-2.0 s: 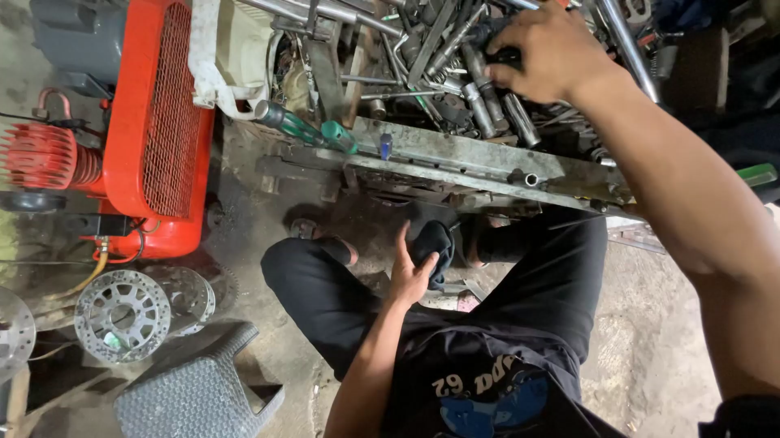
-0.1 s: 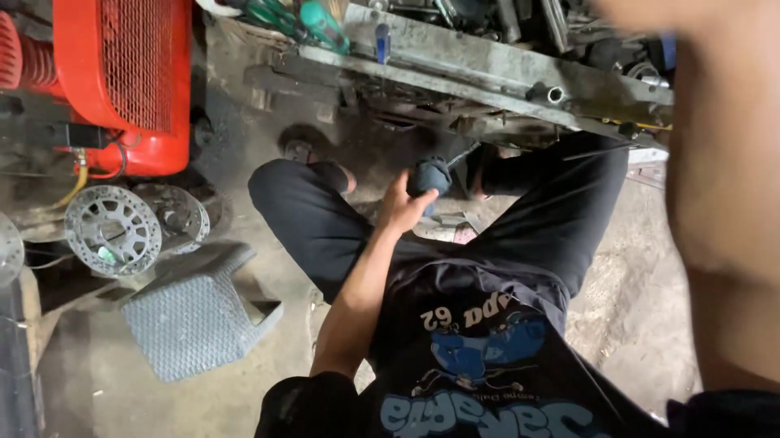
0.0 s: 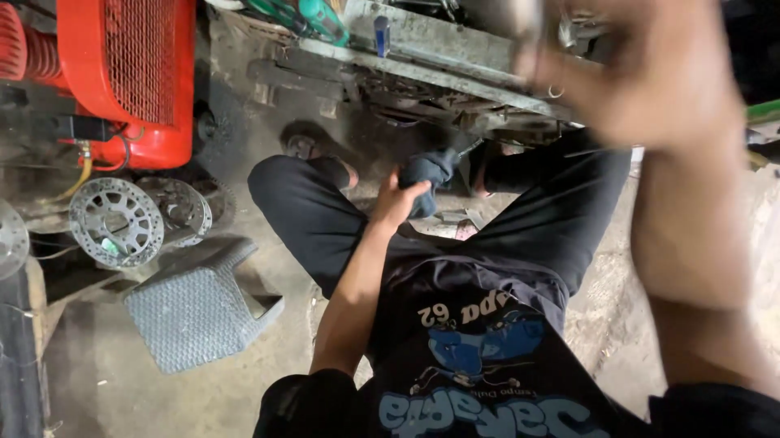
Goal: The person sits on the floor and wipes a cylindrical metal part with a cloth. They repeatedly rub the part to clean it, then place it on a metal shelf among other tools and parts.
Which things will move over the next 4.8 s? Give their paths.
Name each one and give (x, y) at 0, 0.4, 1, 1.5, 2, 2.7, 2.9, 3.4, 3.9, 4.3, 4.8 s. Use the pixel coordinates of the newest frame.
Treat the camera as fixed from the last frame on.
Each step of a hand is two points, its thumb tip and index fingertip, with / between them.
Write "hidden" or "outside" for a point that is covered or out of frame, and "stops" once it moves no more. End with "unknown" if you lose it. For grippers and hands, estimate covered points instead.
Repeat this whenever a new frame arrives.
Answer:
dark blue-grey cloth: (427, 176) (435, 173) (440, 186) (437, 196) (428, 171) (445, 183) (447, 187) (440, 183) (440, 183) (443, 185) (439, 194)
cylindrical metal part with narrow tip: hidden (478, 165) (487, 150) (474, 162) (439, 183) (436, 175) (430, 176) (421, 171) (414, 172) hidden hidden
left hand: (426, 185)/(413, 168) (432, 192)/(427, 165) (432, 206)/(431, 173) (443, 194)/(433, 178) (415, 170)/(423, 183) (431, 191)/(423, 162) (434, 191)/(422, 159) (431, 184)/(417, 158) (430, 184)/(420, 162) (444, 186)/(432, 168) (427, 171)/(419, 168)

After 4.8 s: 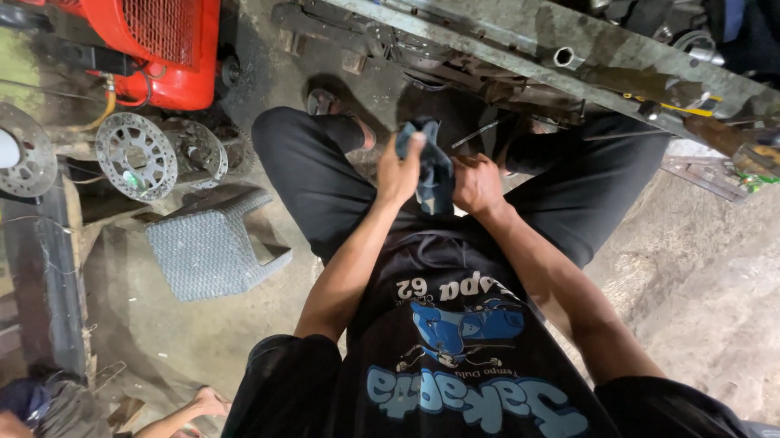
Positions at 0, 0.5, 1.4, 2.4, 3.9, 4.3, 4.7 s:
dark blue-grey cloth: (428, 164) (405, 151) (403, 126) (439, 156) (435, 139) (411, 184) (433, 145)
cylindrical metal part with narrow tip: hidden hidden (449, 139) hidden (456, 145) (458, 144) (467, 140)
left hand: (416, 138)/(412, 135) (367, 126)/(377, 136) (401, 150)/(402, 123) (438, 186)/(429, 167) (433, 167)/(422, 149) (434, 158)/(421, 163) (447, 158)/(424, 156)
right hand: (455, 181)/(447, 160) (447, 176)/(445, 166) (446, 159)/(445, 156) (445, 156)/(449, 159) (464, 130)/(468, 140) (473, 121)/(474, 137) (486, 117)/(487, 140)

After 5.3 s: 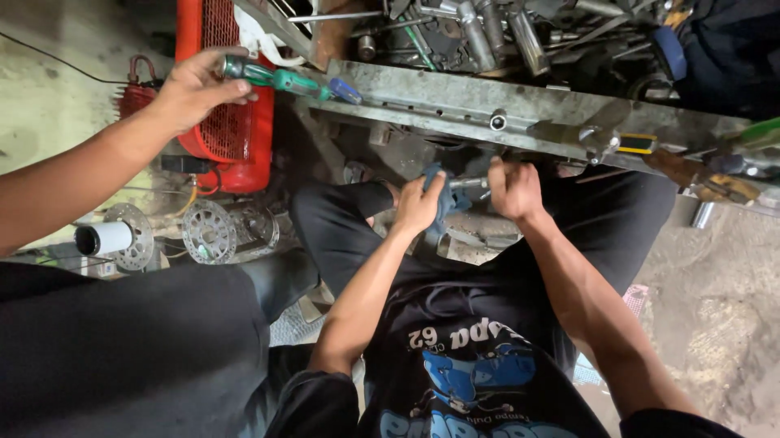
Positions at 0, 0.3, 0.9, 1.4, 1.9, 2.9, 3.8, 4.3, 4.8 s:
dark blue-grey cloth: (444, 198) (403, 193) (432, 188) (434, 189) (433, 188) (432, 168) (414, 166) (433, 194) (425, 187)
cylindrical metal part with narrow tip: (473, 184) (474, 178) (454, 175) (450, 170) (454, 172) hidden (458, 170) (455, 181) (451, 192)
left hand: (442, 176)/(441, 194) (390, 165)/(391, 184) (408, 172)/(428, 171) (417, 169)/(425, 166) (415, 167)/(423, 164) (398, 147)/(424, 144) (391, 149)/(413, 151) (425, 174)/(434, 174) (415, 174)/(419, 180)
right hand: (493, 169)/(494, 174) (503, 168)/(506, 187) (478, 159)/(480, 190) (476, 159)/(470, 180) (477, 159)/(478, 188) (458, 186)/(463, 204) (477, 180)/(479, 203) (454, 200)/(451, 194) (446, 202)/(463, 195)

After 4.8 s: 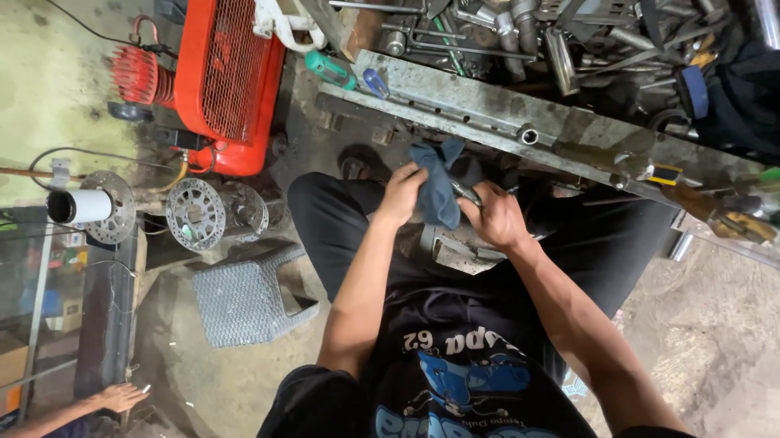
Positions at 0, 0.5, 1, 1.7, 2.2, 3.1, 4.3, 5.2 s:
dark blue-grey cloth: (435, 183) (433, 182) (436, 176) (446, 173) (432, 173) (439, 170) (428, 171) (392, 165)
cylindrical metal part with narrow tip: (464, 191) (455, 190) (463, 194) (468, 192) (464, 190) (456, 184) (461, 185) (438, 188)
left hand: (426, 168)/(430, 175) (427, 186)/(432, 173) (426, 181)/(430, 176) (443, 172)/(443, 163) (426, 161)/(433, 161) (436, 168)/(441, 159) (421, 164)/(425, 158) (388, 153)/(391, 150)
right hand: (458, 201)/(475, 195) (464, 204)/(471, 213) (466, 193)/(463, 201) (460, 198)/(463, 187) (455, 197)/(465, 182) (466, 194)/(458, 190) (454, 195)/(463, 180) (447, 205)/(445, 198)

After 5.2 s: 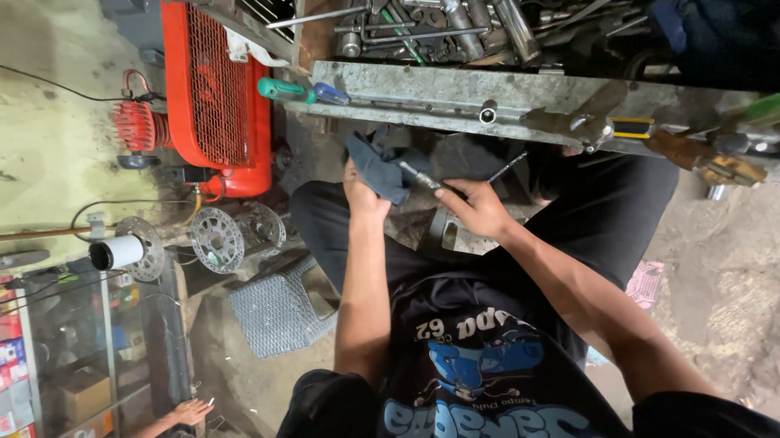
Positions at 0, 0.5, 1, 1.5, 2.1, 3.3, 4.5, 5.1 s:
dark blue-grey cloth: (380, 167) (419, 179) (423, 175) (398, 168) (431, 195) (431, 187) (422, 178) (419, 178)
cylindrical metal part with narrow tip: (429, 183) (436, 184) (442, 184) (429, 183) (446, 190) stops
left hand: (375, 156)/(377, 152) (409, 165)/(412, 158) (412, 167)/(419, 167) (391, 151)/(395, 144) (426, 178)/(433, 175) (427, 173)/(434, 170) (413, 162)/(423, 165) (409, 163)/(412, 156)
right hand: (439, 198)/(438, 191) (437, 195)/(439, 186) (452, 179)/(440, 197) (440, 190)/(443, 200) (445, 196)/(447, 201) (448, 190)/(454, 185) (443, 191)/(452, 179) (457, 179)/(445, 199)

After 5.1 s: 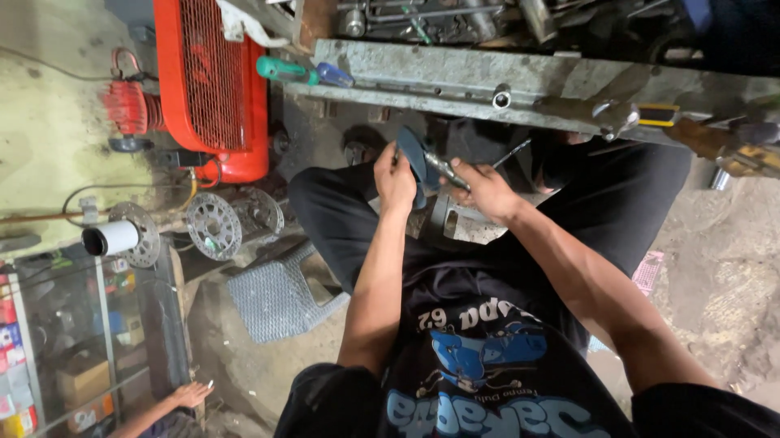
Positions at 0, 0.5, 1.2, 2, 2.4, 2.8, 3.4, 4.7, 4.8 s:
dark blue-grey cloth: (416, 164) (423, 169) (416, 167) (418, 173) (423, 168) (429, 172) (431, 171) (421, 166) (421, 168)
cylindrical metal part with narrow tip: (446, 172) (448, 175) (443, 174) (445, 162) (442, 174) (423, 166) (431, 181) (423, 148) (422, 149)
left hand: (405, 148)/(408, 141) (421, 159)/(427, 159) (405, 154)/(413, 150) (408, 161)/(416, 154) (414, 154)/(419, 153) (419, 165)/(425, 163) (425, 166)/(438, 169) (415, 151)/(426, 142) (413, 149)/(425, 141)
right hand: (455, 165)/(443, 186) (458, 161)/(445, 184) (451, 168)/(441, 189) (445, 179)/(453, 162) (434, 186)/(445, 166) (445, 172)/(438, 196) (426, 186)/(433, 181) (185, 292)/(189, 248) (180, 286)/(190, 247)

